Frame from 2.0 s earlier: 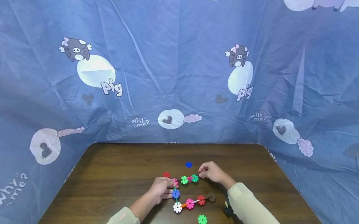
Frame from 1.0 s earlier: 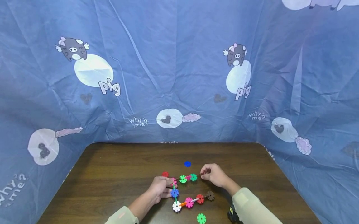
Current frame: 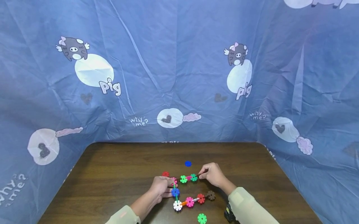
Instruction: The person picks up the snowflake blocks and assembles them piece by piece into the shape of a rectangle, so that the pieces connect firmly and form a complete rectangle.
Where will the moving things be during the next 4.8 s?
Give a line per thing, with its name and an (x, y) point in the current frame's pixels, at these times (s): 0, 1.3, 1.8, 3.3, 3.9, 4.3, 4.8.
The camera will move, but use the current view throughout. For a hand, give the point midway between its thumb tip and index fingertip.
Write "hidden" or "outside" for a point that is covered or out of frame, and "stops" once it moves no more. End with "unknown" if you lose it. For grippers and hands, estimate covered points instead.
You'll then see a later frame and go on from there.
blue snowflake block: (188, 164) (188, 164) (189, 165) (204, 174) stops
right hand: (196, 173) (187, 160) (187, 163) (201, 169) stops

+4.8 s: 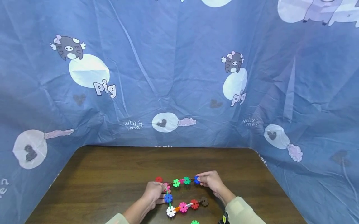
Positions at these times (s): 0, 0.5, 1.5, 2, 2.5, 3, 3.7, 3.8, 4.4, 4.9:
multicolored snowflake block frame: (182, 195) (183, 195) (182, 198) (179, 204) (184, 207) (184, 209) (180, 210) stops
brown snowflake block: (192, 180) (193, 180) (187, 179) (177, 182) (175, 186) (172, 190) (170, 189) (170, 189) hidden hidden
blue snowflake block: (197, 180) (198, 180) (192, 177) (181, 177) (177, 180) (173, 183) (171, 183) (170, 183) (170, 183) (168, 186)
green snowflake block: (195, 222) (195, 222) (195, 222) (195, 222) (195, 222) (195, 222) (195, 222) (195, 222) outside (204, 214)
left hand: (166, 183) (166, 183) (164, 190) (168, 189) (172, 192) (172, 192) (170, 192) (170, 191) (170, 189) (167, 193)
right hand: (194, 174) (194, 173) (189, 170) (179, 172) (173, 174) (170, 176) (169, 175) (172, 172) (198, 218) (199, 212)

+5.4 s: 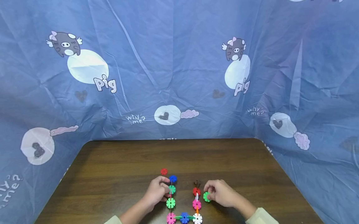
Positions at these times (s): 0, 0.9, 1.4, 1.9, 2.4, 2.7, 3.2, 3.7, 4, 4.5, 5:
green snowflake block: (207, 197) (177, 180) (173, 181) stops
red snowflake block: (164, 172) (164, 172) (164, 172) (164, 172) (164, 172) (163, 172) (169, 172) (175, 172) (179, 173) (181, 180) (180, 181)
right hand: (203, 191) (175, 176) (173, 178) (172, 179) (172, 170) (164, 168) (168, 170) (173, 168) (178, 168) (180, 175) (179, 176)

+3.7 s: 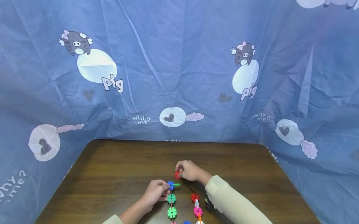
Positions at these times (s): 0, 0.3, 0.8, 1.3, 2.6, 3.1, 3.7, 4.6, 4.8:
red snowflake block: (178, 175) (182, 176) (184, 183) (183, 184) (181, 184) (181, 185) (181, 185) (180, 182) (179, 182)
orange snowflake block: hidden hidden hidden hidden hidden hidden (166, 179) (173, 173) (179, 168)
right hand: (176, 170) (181, 171) (184, 178) (183, 179) (176, 170) (161, 177) (167, 175) (172, 170) (177, 167)

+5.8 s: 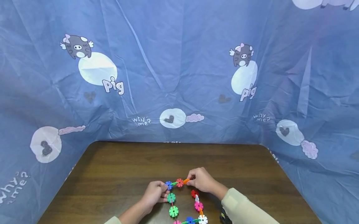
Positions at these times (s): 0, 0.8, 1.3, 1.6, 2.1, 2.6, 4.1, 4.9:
multicolored snowflake block frame: (185, 202) (185, 203) (185, 203) (185, 203) (186, 203) (186, 204) (188, 205) (193, 215)
blue snowflake block: (169, 185) (169, 187) (169, 186) (170, 186) (170, 186) (170, 186) (170, 190) (170, 212)
green snowflake block: (174, 184) (174, 185) (175, 184) (175, 184) (175, 184) (175, 184) (176, 188) (173, 206)
red snowflake block: (179, 183) (180, 184) (180, 184) (180, 184) (181, 183) (181, 183) (181, 187) (178, 200)
orange snowflake block: (186, 181) (185, 183) (186, 183) (186, 183) (187, 182) (186, 183) (186, 184) (181, 195)
left hand: (167, 184) (168, 185) (168, 185) (168, 185) (168, 185) (169, 185) (168, 187) (166, 214)
right hand: (185, 180) (183, 181) (192, 175) (192, 177) (190, 178) (190, 178) (193, 174) (217, 208)

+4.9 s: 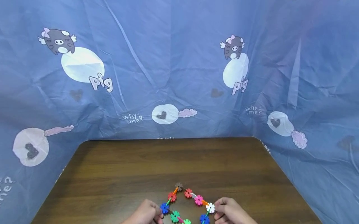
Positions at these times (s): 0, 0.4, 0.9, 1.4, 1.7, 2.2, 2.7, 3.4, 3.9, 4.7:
multicolored snowflake block frame: (188, 210) (193, 211) (183, 209) (180, 200) (178, 183) (174, 166) stops
blue snowflake block: (165, 208) (171, 221) (163, 221) (162, 215) (161, 196) (159, 176) stops
green snowflake block: (168, 202) (173, 213) (164, 216) (162, 207) (161, 188) (159, 170) (158, 171) (158, 171) hidden hidden
red snowflake block: (172, 197) (175, 206) (164, 209) (162, 200) (161, 182) (159, 165) stops
orange snowflake block: (176, 191) (176, 200) (165, 202) (162, 193) (161, 176) (159, 160) (158, 161) (158, 161) hidden hidden
right hand: (211, 202) (211, 206) (201, 197) (196, 186) (193, 172) (188, 156) (187, 157) (193, 153) (189, 161) unknown

